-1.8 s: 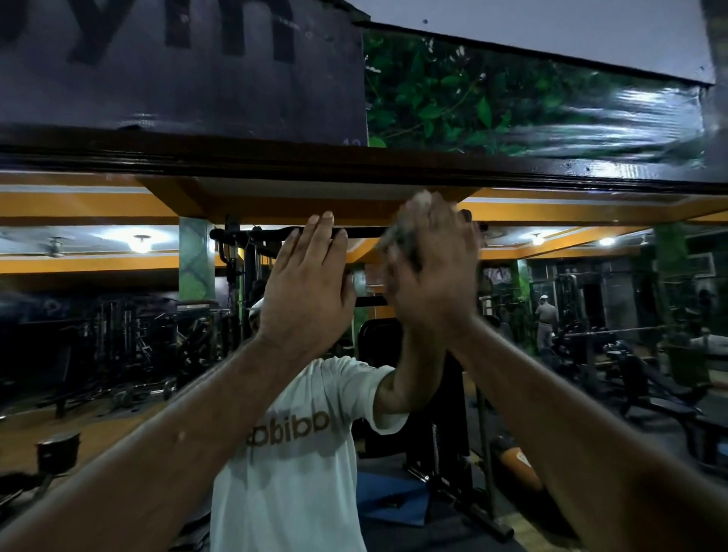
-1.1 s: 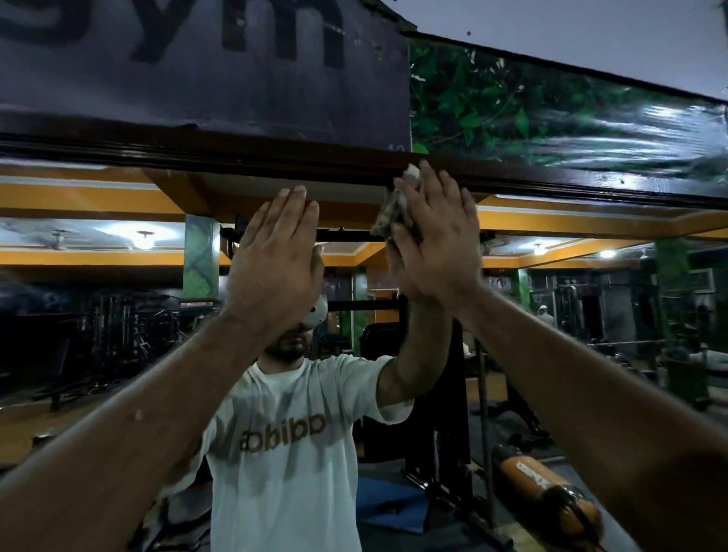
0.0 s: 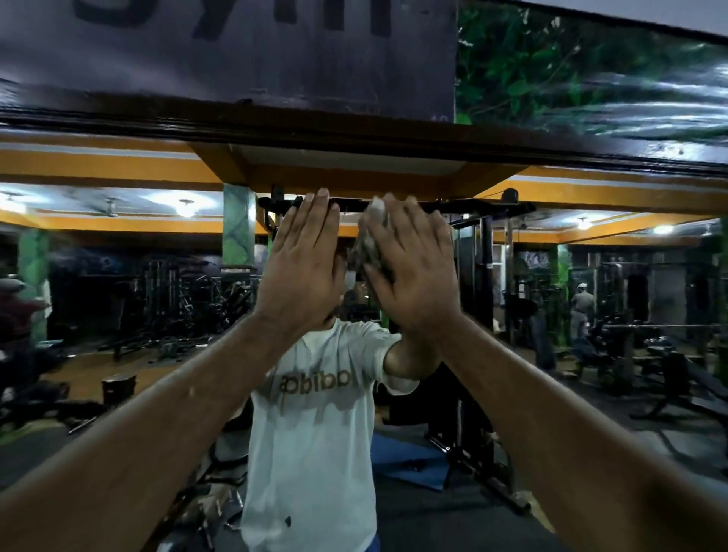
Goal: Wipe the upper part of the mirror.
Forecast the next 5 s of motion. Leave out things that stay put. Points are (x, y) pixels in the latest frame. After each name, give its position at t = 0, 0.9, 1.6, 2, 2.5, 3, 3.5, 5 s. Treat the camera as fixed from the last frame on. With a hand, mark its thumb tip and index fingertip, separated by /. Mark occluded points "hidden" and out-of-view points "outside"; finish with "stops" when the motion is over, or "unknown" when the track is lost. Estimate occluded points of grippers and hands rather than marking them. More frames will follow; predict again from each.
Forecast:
crumpled grey-white cloth: (371, 238) (362, 191) (279, 183) (223, 192) (224, 191) (215, 258) (243, 222) (49, 180)
left hand: (341, 247)/(327, 204) (294, 243)/(284, 197) (231, 224)/(233, 181) (181, 226)/(191, 185) (148, 239)/(159, 199) (162, 254)/(168, 214) (154, 258)/(146, 208) outside
right hand: (367, 255)/(376, 204) (355, 208)/(374, 163) (272, 200)/(290, 149) (221, 221)/(223, 163) (212, 208)/(244, 157) (217, 281)/(217, 223) (239, 246)/(261, 194) (49, 203)/(59, 138)

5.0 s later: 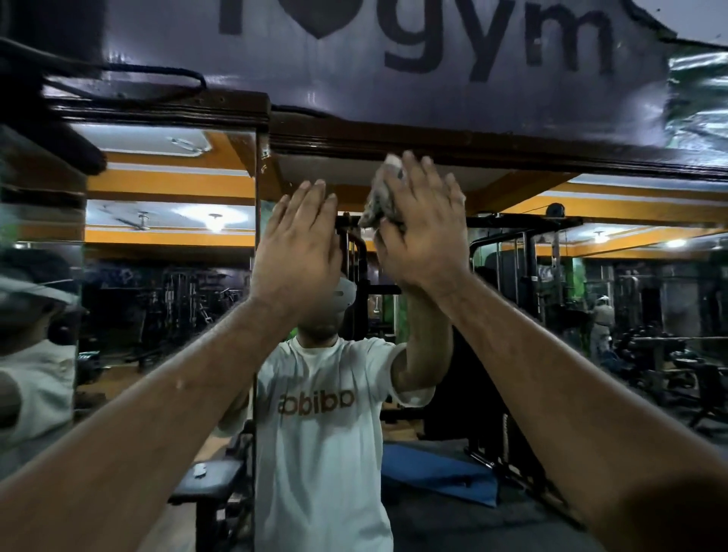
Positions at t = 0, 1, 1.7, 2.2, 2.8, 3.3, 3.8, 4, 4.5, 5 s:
crumpled grey-white cloth: (383, 198) (346, 252) (286, 204) (254, 210) (205, 177) (183, 158) (91, 176) (72, 164) (8, 167) outside
left hand: (335, 234)/(326, 198) (312, 252)/(305, 208) (226, 238)/(215, 193) (183, 247)/(159, 193) (155, 244)/(137, 188) (121, 228)/(96, 176) (76, 262)/(52, 224) (51, 274)/(18, 239) (61, 301)/(11, 264) (52, 332)/(10, 294)
right hand: (385, 217)/(396, 163) (355, 277)/(344, 225) (288, 226)/(290, 169) (246, 229)/(268, 174) (198, 201)/(216, 146) (185, 175)/(194, 114) (96, 196)/(86, 138) (72, 191)/(71, 129) (14, 186)/(22, 134) outside/(10, 156)

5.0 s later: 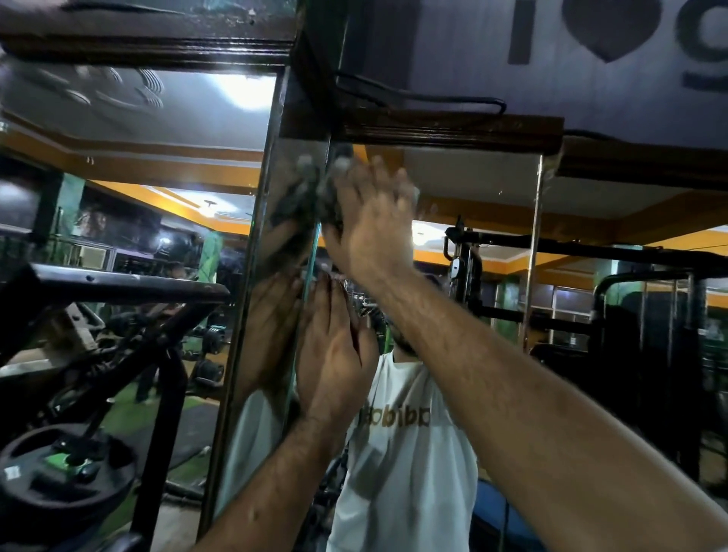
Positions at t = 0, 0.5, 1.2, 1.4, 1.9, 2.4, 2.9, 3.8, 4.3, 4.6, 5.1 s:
crumpled grey-white cloth: (333, 196) (325, 246) (390, 250) (438, 236) (498, 239) (550, 276) (595, 277) (725, 272) outside outside outside
left hand: (356, 315)/(329, 280) (363, 332)/(333, 292) (378, 338)/(358, 292) (388, 341)/(374, 294) (453, 328)/(453, 266) (534, 315)/(517, 266) (583, 331)/(557, 269) (663, 331)/(647, 275) outside/(701, 288) outside/(725, 289) outside
right hand: (327, 220)/(345, 170) (320, 270)/(331, 211) (386, 279)/(393, 224) (437, 265)/(446, 211) (494, 270)/(510, 212) (553, 306)/(550, 249) (594, 310)/(596, 249) (719, 300)/outside outside outside outside

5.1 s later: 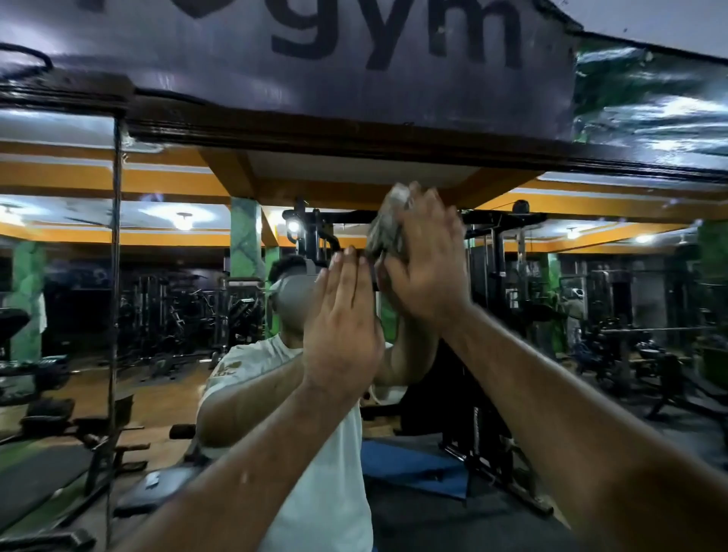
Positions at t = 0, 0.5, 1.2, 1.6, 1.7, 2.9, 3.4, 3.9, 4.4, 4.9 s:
crumpled grey-white cloth: (388, 223) (418, 277) (479, 213) (513, 209) (497, 254) (592, 256) (617, 275) (649, 243) (672, 239) (703, 269)
left hand: (369, 304)/(356, 259) (396, 303)/(376, 254) (442, 278)/(431, 235) (474, 266)/(465, 225) (483, 267)/(472, 226) (589, 276)/(577, 235) (616, 290)/(598, 251) (626, 282)/(613, 245) (663, 272)/(644, 239) (690, 278)/(677, 243)
right hand: (388, 252)/(397, 199) (414, 300)/(422, 244) (474, 230)/(492, 189) (509, 226)/(530, 182) (499, 271)/(504, 224) (593, 274)/(600, 231) (618, 291)/(615, 249) (650, 261)/(655, 219) (674, 253)/(683, 216) (707, 283)/(697, 248)

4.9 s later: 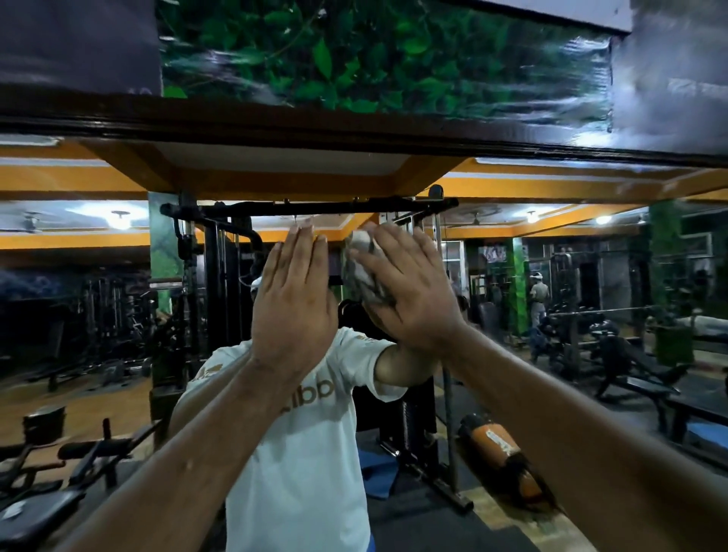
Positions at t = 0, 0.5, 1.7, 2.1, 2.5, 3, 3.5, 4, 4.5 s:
crumpled grey-white cloth: (363, 267) (418, 277) (475, 268) (506, 263) (548, 270) (602, 281) (628, 272) (663, 247) (693, 235)
left hand: (322, 281)/(312, 234) (373, 282)/(365, 237) (456, 269)/(443, 225) (481, 262)/(462, 224) (529, 267)/(511, 229) (579, 274)/(560, 240) (608, 283)/(590, 245) (635, 280)/(616, 243) (685, 272)/(663, 238)
right hand: (364, 286)/(359, 239) (421, 296)/(418, 248) (477, 287)/(487, 239) (503, 276)/(517, 234) (557, 280)/(552, 245) (616, 291)/(602, 258) (635, 283)/(631, 248) (674, 258)/(676, 218) (704, 245)/(707, 212)

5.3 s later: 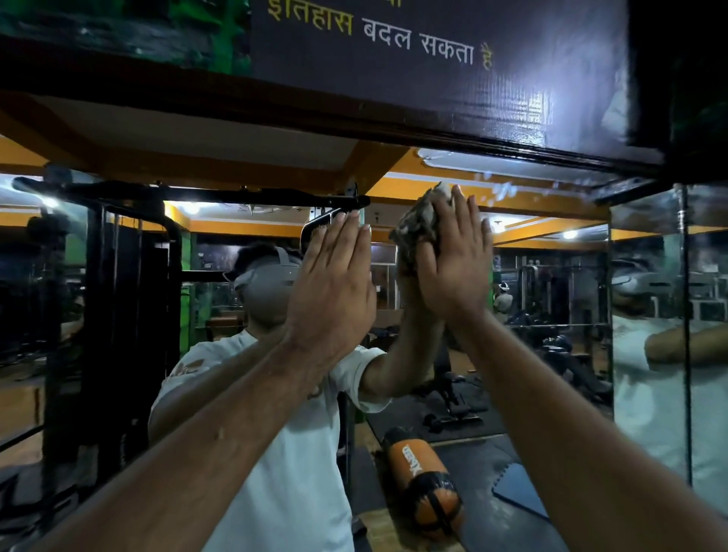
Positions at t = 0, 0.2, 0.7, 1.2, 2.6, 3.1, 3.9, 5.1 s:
crumpled grey-white cloth: (419, 225) (418, 271) (463, 236) (503, 252) (617, 245) (609, 222) (643, 280) (624, 326)
left hand: (367, 272)/(360, 224) (384, 266)/(379, 221) (397, 272)/(392, 226) (453, 278)/(441, 229) (566, 275)/(562, 238) (580, 262)/(582, 224) (621, 297)/(619, 269) (599, 345)/(590, 314)
right hand: (424, 238)/(439, 190) (428, 289)/(428, 240) (473, 249)/(486, 205) (510, 261)/(530, 221) (626, 258)/(633, 221) (619, 235)/(619, 199) (652, 296)/(658, 267) (629, 343)/(632, 304)

